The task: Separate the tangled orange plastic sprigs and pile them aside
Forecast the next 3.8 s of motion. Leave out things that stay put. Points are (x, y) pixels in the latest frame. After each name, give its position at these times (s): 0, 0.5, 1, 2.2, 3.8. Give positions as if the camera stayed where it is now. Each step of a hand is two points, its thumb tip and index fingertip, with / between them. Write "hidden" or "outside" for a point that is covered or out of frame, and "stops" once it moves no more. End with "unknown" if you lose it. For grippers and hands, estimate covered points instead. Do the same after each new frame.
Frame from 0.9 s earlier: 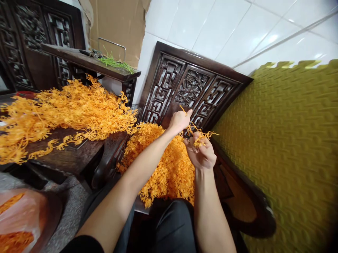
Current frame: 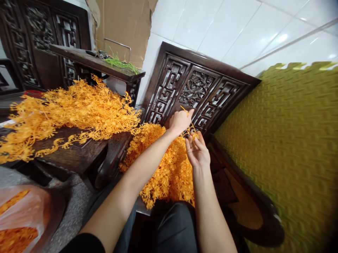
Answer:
orange plastic sprig: (191, 129) (181, 117) (196, 123) (197, 127) (175, 116)
left hand: (193, 109)/(188, 119) (177, 97)/(177, 109) (199, 103)/(189, 118) (203, 109)/(193, 125) (167, 95)/(170, 107)
right hand: (194, 137)/(198, 133) (192, 140)/(194, 137) (187, 133)/(186, 131) (190, 140)/(186, 136) (183, 149)/(187, 147)

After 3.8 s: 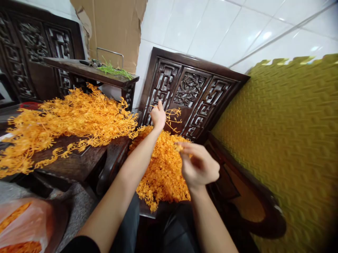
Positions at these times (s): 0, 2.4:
orange plastic sprig: (171, 117) outside
left hand: (161, 98)/(165, 109) (233, 205)/(227, 181)
right hand: (180, 149)/(183, 146) outside

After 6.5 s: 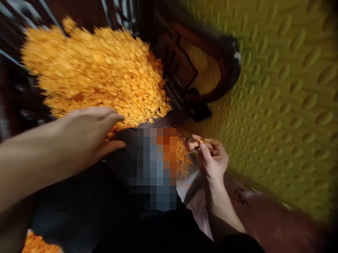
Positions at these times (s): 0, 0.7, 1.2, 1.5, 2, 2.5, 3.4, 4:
right hand: (201, 145)/(204, 140) (62, 38)/(42, 37) unknown

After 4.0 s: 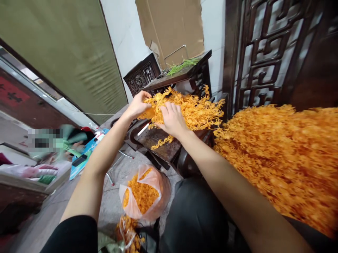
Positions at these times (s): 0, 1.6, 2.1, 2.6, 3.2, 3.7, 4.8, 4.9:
orange plastic sprig: (154, 104) outside (180, 85) outside outside outside outside outside
left hand: (150, 105)/(150, 97) outside (216, 97)/(195, 96) (320, 131)/(288, 131) (296, 145)/(286, 145) (297, 151)/(321, 161) outside outside

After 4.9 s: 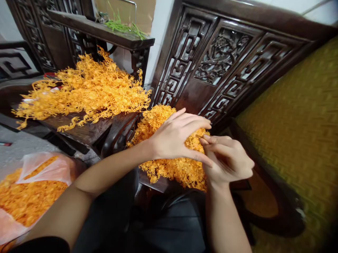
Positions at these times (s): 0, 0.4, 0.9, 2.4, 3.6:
orange plastic sprig: (196, 138) (197, 138) (194, 133) (208, 134) (191, 139)
left hand: (209, 155)/(209, 134) (186, 140)/(190, 137) (187, 139)/(189, 133) (196, 138)/(197, 138) (200, 158)/(208, 134)
right hand: (201, 142)/(206, 146) (220, 138)/(230, 150) (217, 129)/(223, 121) (232, 127)/(222, 130) (200, 134)/(197, 131)

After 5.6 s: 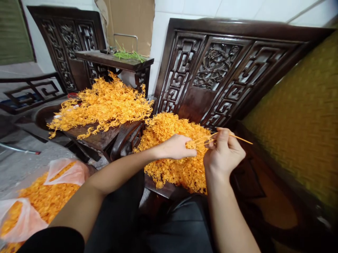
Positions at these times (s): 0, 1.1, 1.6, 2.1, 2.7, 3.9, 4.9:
orange plastic sprig: (200, 142) (180, 137) (191, 142) (194, 159) (194, 135) (178, 129) (179, 126)
left hand: (195, 153)/(188, 154) (185, 121)/(184, 132) (190, 144)/(181, 139) (190, 165)/(185, 152) (183, 136)/(176, 138) (172, 133)/(168, 138) unknown

